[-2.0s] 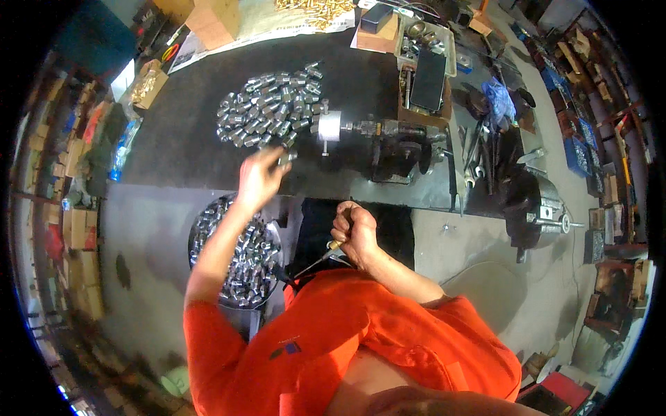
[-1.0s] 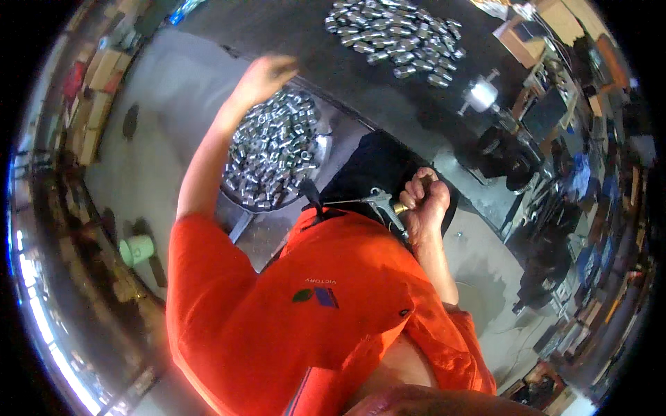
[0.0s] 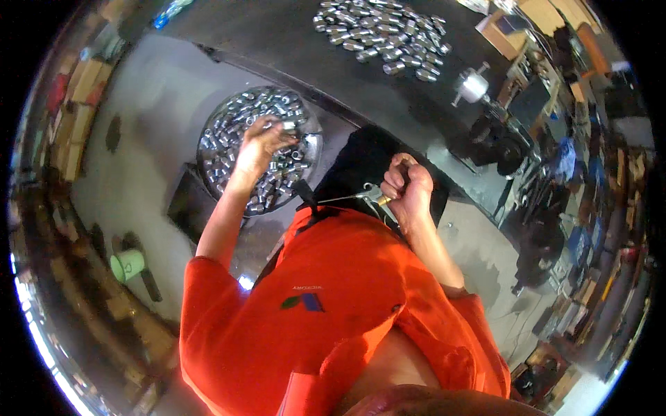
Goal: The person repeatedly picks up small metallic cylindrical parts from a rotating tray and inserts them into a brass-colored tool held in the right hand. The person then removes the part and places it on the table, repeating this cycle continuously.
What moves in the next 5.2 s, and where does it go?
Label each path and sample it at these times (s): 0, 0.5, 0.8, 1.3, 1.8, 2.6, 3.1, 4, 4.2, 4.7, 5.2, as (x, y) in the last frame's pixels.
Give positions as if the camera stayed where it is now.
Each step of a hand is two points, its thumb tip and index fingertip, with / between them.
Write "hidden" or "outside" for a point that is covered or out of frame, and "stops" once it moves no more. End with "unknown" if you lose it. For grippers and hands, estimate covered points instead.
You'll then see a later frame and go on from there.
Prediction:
brass-tipped hand tool: (387, 199) (400, 177) (404, 172) (404, 164) (400, 166) (402, 207) (393, 209) (372, 229) (375, 223) (400, 170) (405, 162)
silver cylindrical fitting: (285, 127) (377, 172) (387, 169) (386, 162) (384, 164) (436, 34) hidden hidden hidden hidden hidden
silver cylindrical fitting: hidden hidden hidden hidden hidden hidden hidden (269, 133) (256, 125) (378, 164) (387, 161)
left hand: (278, 127)/(282, 122) (381, 186)/(381, 166) (388, 182)/(387, 163) (381, 169)/(381, 155) (378, 172)/(380, 155) (428, 47)/(427, 40) (321, 40)/(321, 38) (274, 133)/(266, 135) (263, 121)/(265, 123) (379, 176)/(380, 156) (386, 170)/(390, 152)
right hand: (408, 167)/(399, 163) (436, 154)/(428, 146) (434, 161)/(427, 150) (435, 143)/(429, 140) (433, 147)/(428, 142) (422, 179)/(416, 172) (413, 178)/(404, 174) (376, 203)/(363, 202) (386, 189)/(373, 188) (438, 143)/(425, 133) (439, 148)/(431, 138)

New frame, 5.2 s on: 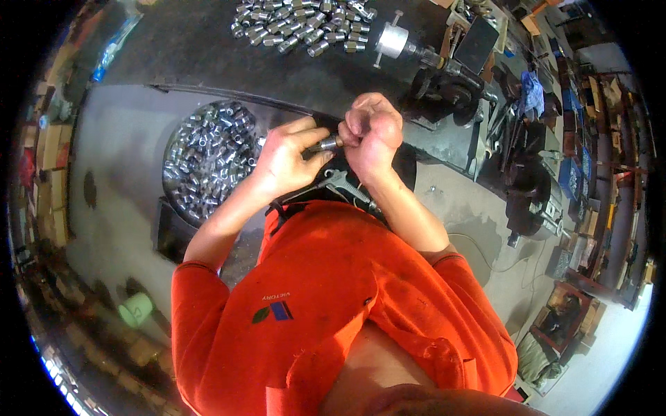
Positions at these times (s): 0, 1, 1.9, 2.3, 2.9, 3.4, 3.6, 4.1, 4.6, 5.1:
brass-tipped hand tool: (341, 140) (346, 129) (351, 203) (354, 206) (344, 191) (346, 198) (349, 197) (347, 196) (335, 187) (351, 145)
silver cylindrical fitting: (327, 145) (332, 132) (282, 50) outside hidden hidden hidden hidden hidden hidden
silver cylindrical fitting: hidden hidden hidden hidden hidden hidden hidden (217, 138) (222, 146) (329, 153)
left hand: (329, 154)/(327, 135) (332, 140)/(334, 124) (288, 57)/(283, 44) outside (200, 130)/(194, 131) (224, 129)/(221, 126) (225, 133)/(221, 128) (222, 140)/(217, 139) (222, 138)/(225, 141) (314, 135)/(326, 150)
right hand: (375, 116)/(362, 108) (367, 96)/(357, 94) (350, 165)/(340, 170) (348, 178)/(337, 181) (346, 151)/(333, 158) (350, 159)/(337, 162) (352, 160)/(340, 162) (350, 158)/(337, 161) (341, 144)/(328, 149) (390, 113)/(376, 106)

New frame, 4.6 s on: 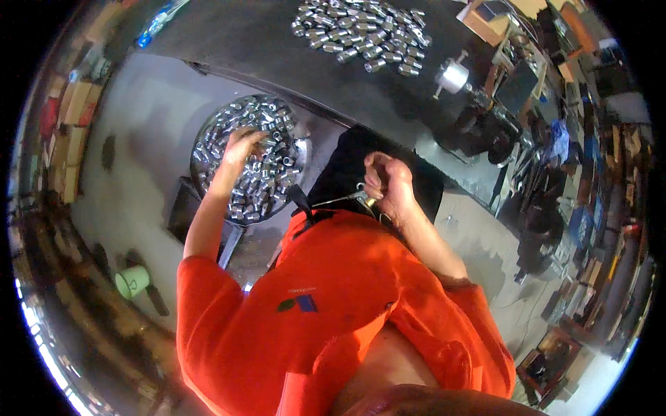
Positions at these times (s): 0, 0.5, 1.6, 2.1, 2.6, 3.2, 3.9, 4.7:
brass-tipped hand tool: (371, 201) (398, 165) (397, 173) (401, 196) (395, 201) (376, 203) (376, 180) (396, 159)
silver cylindrical fitting: (260, 139) (374, 168) (358, 113) (419, 16) hidden hidden hidden hidden
silver cylindrical fitting: hidden hidden hidden hidden hidden (267, 132) (349, 165) (379, 158)
left hand: (262, 132)/(263, 135) (363, 149)/(371, 164) (357, 122)/(360, 109) (415, 26)/(419, 18) (371, 15)/(372, 5) (272, 138)/(267, 132) (344, 152)/(349, 153) (381, 159)/(374, 156)
right hand: (384, 162)/(371, 164) (438, 142)/(426, 133) (430, 152)/(424, 145) (425, 175)/(420, 169) (419, 173)/(409, 170) (396, 171)/(385, 167) (407, 149)/(396, 143) (426, 139)/(421, 131)

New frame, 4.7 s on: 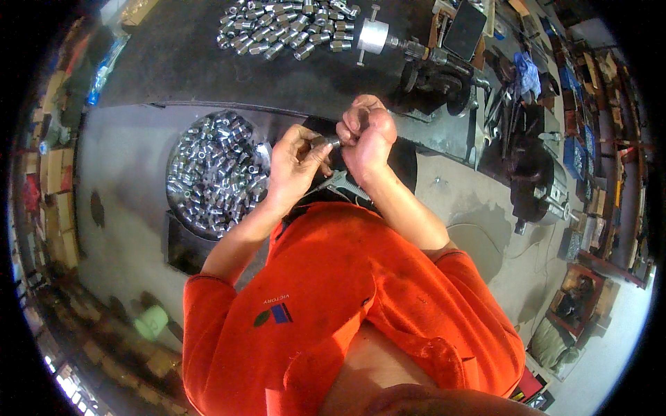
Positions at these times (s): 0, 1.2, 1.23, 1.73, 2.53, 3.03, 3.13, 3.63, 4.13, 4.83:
brass-tipped hand tool: (342, 139) (347, 131) (346, 131) (338, 144) (353, 166) (343, 176) (343, 176) (338, 167) (338, 144) (346, 139)
silver cylindrical fitting: (326, 144) (330, 136) (328, 137) (277, 106) hidden hidden hidden hidden hidden hidden
silver cylindrical fitting: hidden hidden hidden hidden hidden hidden (220, 145) (242, 142) (319, 155) (329, 145)
left hand: (327, 144)/(320, 143) (329, 148)/(327, 130) (328, 148)/(324, 129) (277, 112)/(273, 102) (240, 39)/(234, 28) (226, 144)/(214, 148) (228, 142)/(218, 147) (245, 145)/(245, 139) (306, 143)/(322, 142) (329, 153)/(330, 135)
right hand: (369, 110)/(360, 104) (371, 99)/(362, 96) (370, 98)/(360, 95) (362, 104)/(351, 103) (371, 126)/(360, 126) (354, 134)/(341, 136) (354, 137)/(341, 139) (348, 123)/(335, 126) (367, 102)/(354, 97) (368, 106)/(358, 103)

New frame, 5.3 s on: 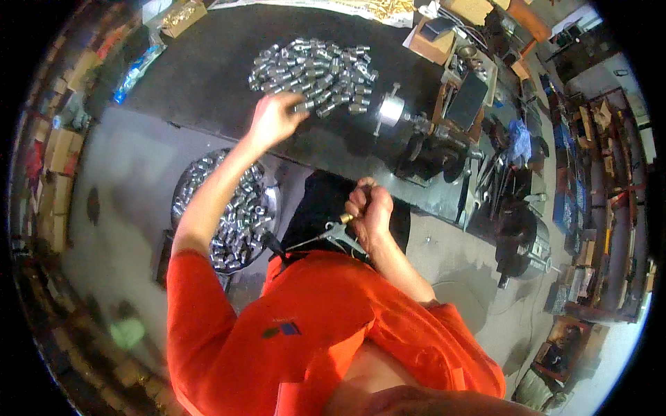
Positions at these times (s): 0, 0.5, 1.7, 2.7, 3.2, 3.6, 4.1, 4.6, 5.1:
brass-tipped hand tool: (348, 217) (371, 226) (347, 235) (333, 215) (351, 196) (351, 191) (345, 215) (363, 223) (350, 228)
silver cylindrical fitting: (303, 106) (289, 36) hidden hidden hidden hidden hidden hidden hidden
silver cylindrical fitting: hidden hidden (221, 163) (308, 205) (337, 203) (337, 194) (289, 109) (285, 44) hidden
left hand: (305, 114)/(303, 100) (292, 40)/(289, 33) (224, 170)/(220, 160) (292, 198)/(302, 192) (327, 194)/(330, 200) (335, 195)/(332, 191) (287, 109)/(284, 107) (284, 46)/(282, 38) (205, 158)/(203, 150)
right hand: (371, 187)/(365, 184) (394, 198)/(387, 195) (364, 201)/(354, 200) (358, 180)/(347, 176) (386, 172)/(380, 166) (378, 166)/(371, 161) (370, 187)/(364, 184) (384, 197)/(379, 192) (369, 196)/(363, 194)

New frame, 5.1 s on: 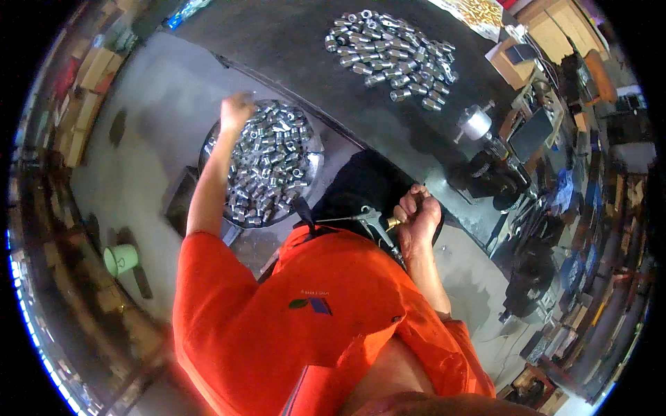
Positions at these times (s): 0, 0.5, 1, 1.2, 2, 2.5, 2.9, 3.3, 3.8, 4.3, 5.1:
brass-tipped hand tool: (393, 222) (391, 226) (388, 223) (383, 214) (404, 203) (407, 196) (411, 197) (391, 208) (402, 214) (390, 215) (383, 220)
silver cylindrical fitting: hidden (266, 125) (287, 144) (344, 190) (384, 200) (391, 191) (399, 196) (370, 122) (384, 20) hidden hidden
left hand: (255, 104)/(254, 95) (267, 131)/(262, 126) (284, 137)/(287, 141) (332, 171)/(343, 176) (377, 190)/(378, 198) (383, 198)/(388, 182) (390, 202)/(392, 187) (366, 129)/(367, 117) (386, 24)/(387, 16) (260, 135)/(262, 125) (280, 131)/(282, 125)
right hand: (421, 195)/(416, 191) (418, 201)/(411, 195) (412, 195)/(404, 190) (414, 187)/(406, 181) (429, 195)/(428, 186) (444, 183)/(442, 178) (443, 181)/(439, 176) (425, 185)/(420, 183) (435, 193)/(431, 189) (420, 189)/(413, 185) (408, 193)/(401, 187)

